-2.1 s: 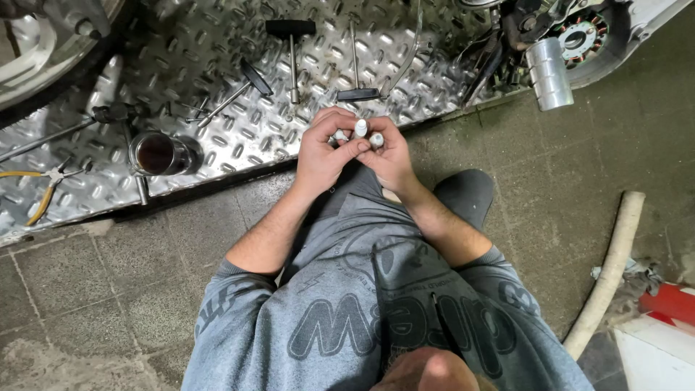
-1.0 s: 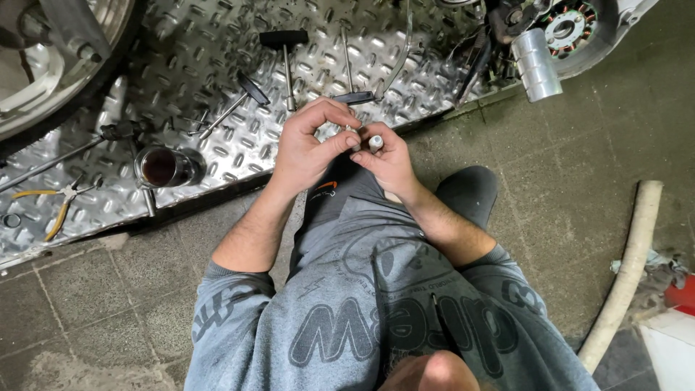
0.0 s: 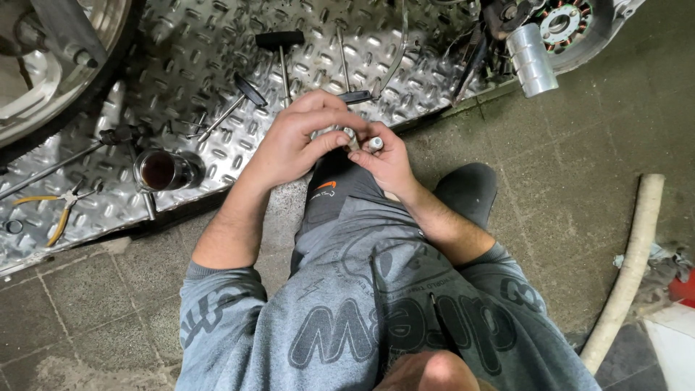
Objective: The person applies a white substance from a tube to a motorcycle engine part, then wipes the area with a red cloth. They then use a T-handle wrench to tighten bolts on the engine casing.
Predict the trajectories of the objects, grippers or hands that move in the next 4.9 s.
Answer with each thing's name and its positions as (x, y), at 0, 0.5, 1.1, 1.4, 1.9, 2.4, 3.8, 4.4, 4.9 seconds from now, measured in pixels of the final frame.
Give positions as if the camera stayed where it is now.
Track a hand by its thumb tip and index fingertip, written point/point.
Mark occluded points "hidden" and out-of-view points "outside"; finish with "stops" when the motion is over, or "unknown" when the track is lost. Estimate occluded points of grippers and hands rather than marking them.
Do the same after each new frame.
white pen-shaped tube with pointed nozzle: (374, 144) (375, 145) (374, 147) (374, 146) (373, 145) (373, 144) (363, 133) (400, 98) (376, 131)
small whitish tube with red tip: hidden hidden hidden hidden hidden hidden hidden (261, 150) (309, 156)
left hand: (348, 142)/(357, 124) (347, 150)/(357, 128) (354, 150)/(345, 127) (347, 143)/(356, 129) (351, 147)/(355, 133) (354, 143)/(358, 131) (348, 119)/(350, 111) (260, 152)/(258, 139) (316, 161)/(317, 149)
right hand: (353, 157)/(360, 138) (354, 157)/(360, 135) (348, 158)/(357, 146) (350, 158)/(354, 145) (348, 159)/(366, 152) (350, 154)/(364, 145) (350, 137)/(364, 134) (393, 108)/(386, 94) (371, 132)/(367, 121)

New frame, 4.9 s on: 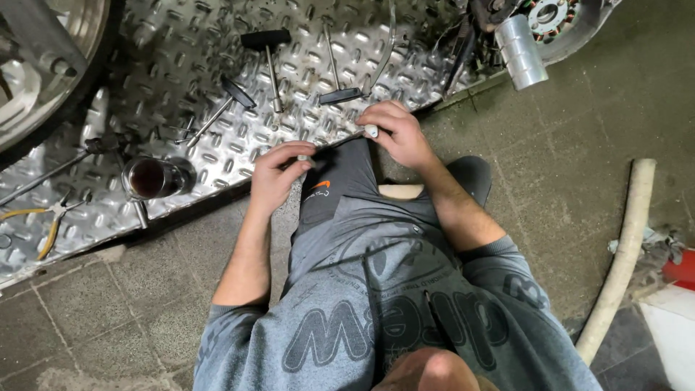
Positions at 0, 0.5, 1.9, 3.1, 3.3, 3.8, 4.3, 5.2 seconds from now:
white pen-shaped tube with pointed nozzle: (370, 131) (361, 148) (501, 184) (501, 162) (469, 166) (459, 145) outside outside
small whitish tube with red tip: (303, 159) (361, 168) (231, 89) (238, 103) (233, 107) (238, 109) (235, 122) (240, 122)
left hand: (310, 164)/(311, 151) (364, 179)/(369, 162) (243, 122)/(245, 97) (247, 120)/(248, 115) (241, 120)/(222, 111) (246, 116)/(235, 99) (242, 126)/(230, 112) (247, 126)/(236, 112)
right hand: (365, 133)/(361, 121) (363, 156)/(357, 142) (516, 180)/(485, 179) (496, 165)/(496, 157) (464, 171)/(464, 160) (467, 147)/(471, 139) outside outside

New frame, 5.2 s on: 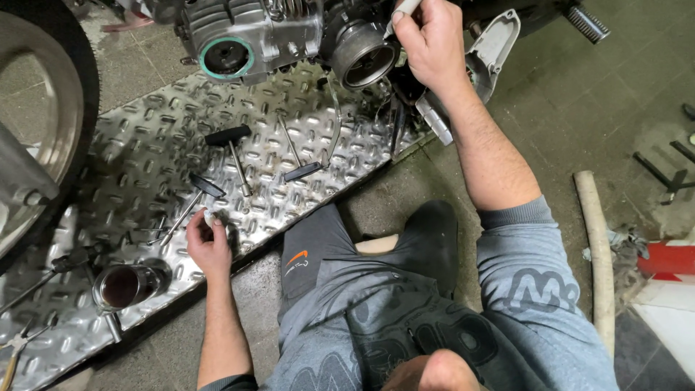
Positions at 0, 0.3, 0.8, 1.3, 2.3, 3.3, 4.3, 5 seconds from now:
white pen-shaped tube with pointed nozzle: (405, 11) (409, 8) (403, 11) outside outside outside (431, 47) (400, 75)
small whitish tube with red tip: (210, 218) (210, 218) (210, 219) (217, 215) (222, 211) stops
left hand: (217, 221)/(205, 210) (217, 220)/(205, 210) (218, 220)/(205, 209) (224, 218)/(212, 208) (229, 214)/(216, 205) stops
right hand: (402, 15)/(404, 12) (403, 11)/(402, 12) (403, 4)/(406, 9) outside/(407, 10) outside outside (439, 48)/(435, 39) (422, 79)/(404, 71)

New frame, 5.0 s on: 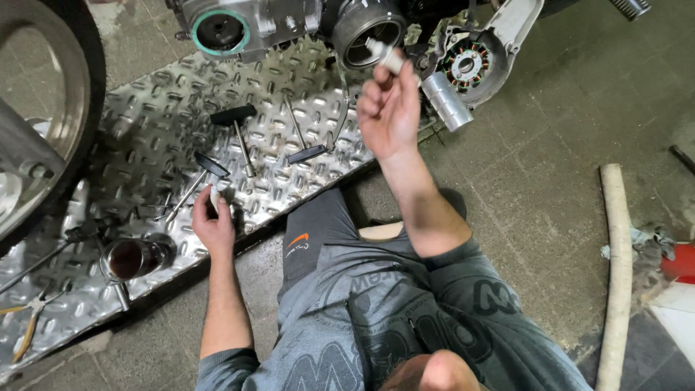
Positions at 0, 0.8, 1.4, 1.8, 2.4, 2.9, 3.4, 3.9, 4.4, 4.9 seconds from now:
white pen-shaped tube with pointed nozzle: (390, 59) (388, 128) (368, 141) (359, 144) (357, 143) (355, 142) (378, 139) (389, 142) (385, 142) (363, 169)
left hand: (220, 198)/(210, 187) (219, 200)/(208, 188) (218, 203)/(208, 191) (220, 205)/(209, 193) (220, 203)/(210, 191) (219, 203)/(209, 191) (217, 201)/(207, 188) (217, 200)/(207, 186) (219, 200)/(211, 186) (269, 179)/(257, 166)
right hand: (413, 64)/(394, 55) (400, 131)/(387, 127) (361, 142)/(364, 135) (354, 147)/(357, 140) (351, 154)/(353, 147) (347, 145)/(354, 143) (383, 147)/(379, 138) (398, 150)/(385, 144) (399, 146)/(380, 142) (369, 177)/(366, 160)

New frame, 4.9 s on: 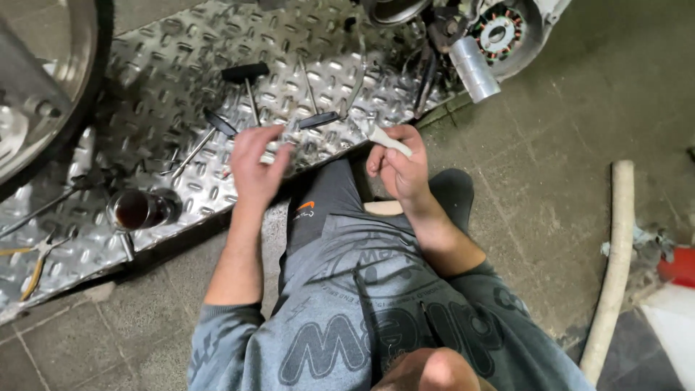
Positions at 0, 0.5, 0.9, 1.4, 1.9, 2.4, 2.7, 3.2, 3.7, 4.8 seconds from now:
white pen-shaped tube with pointed nozzle: (388, 141) (378, 157) (365, 153) (363, 159) (376, 165) (375, 171) (375, 171) (373, 171) (373, 173) (400, 159)
left hand: (290, 144)/(279, 129) (339, 151)/(333, 138) (334, 148)/(329, 145) (323, 151)/(320, 148) (348, 163)/(330, 156) (351, 159)/(340, 156) (350, 160)/(340, 156) (351, 159)/(340, 158) (349, 160)/(338, 156) (298, 200)/(285, 187)
right hand: (393, 150)/(392, 132) (382, 168)/(385, 152) (371, 156)/(373, 150) (362, 167)/(363, 153) (373, 172)/(379, 156) (371, 180)/(379, 163) (371, 180)/(378, 163) (370, 182)/(377, 163) (370, 181)/(376, 165) (405, 169)/(403, 156)

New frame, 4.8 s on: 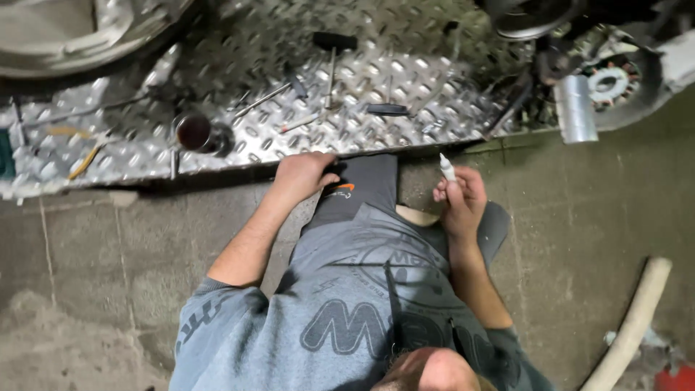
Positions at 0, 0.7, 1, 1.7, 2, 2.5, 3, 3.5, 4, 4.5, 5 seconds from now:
white pen-shaped tube with pointed nozzle: (448, 172) (440, 172) (441, 172) (438, 171) (464, 166) (445, 156) (442, 145) (443, 162) (514, 255) (513, 268) (548, 259)
left hand: (336, 181)/(328, 164) (216, 123)/(248, 140) (291, 144)/(287, 145) (321, 182)/(309, 142) (339, 190)/(337, 161) (372, 202)/(372, 190) (362, 202)/(363, 192) (413, 193)/(424, 167) (515, 272)/(523, 254) (510, 279)/(512, 279) (543, 271)/(556, 272)
right hand: (450, 183)/(452, 171) (444, 183)/(447, 171) (444, 183)/(445, 171) (437, 182)/(442, 170) (462, 176)/(468, 168) (449, 163)/(453, 156) (437, 146)/(438, 137) (450, 172)/(446, 159) (460, 269)/(482, 257) (484, 385)/(514, 381) (419, 380)/(433, 370)

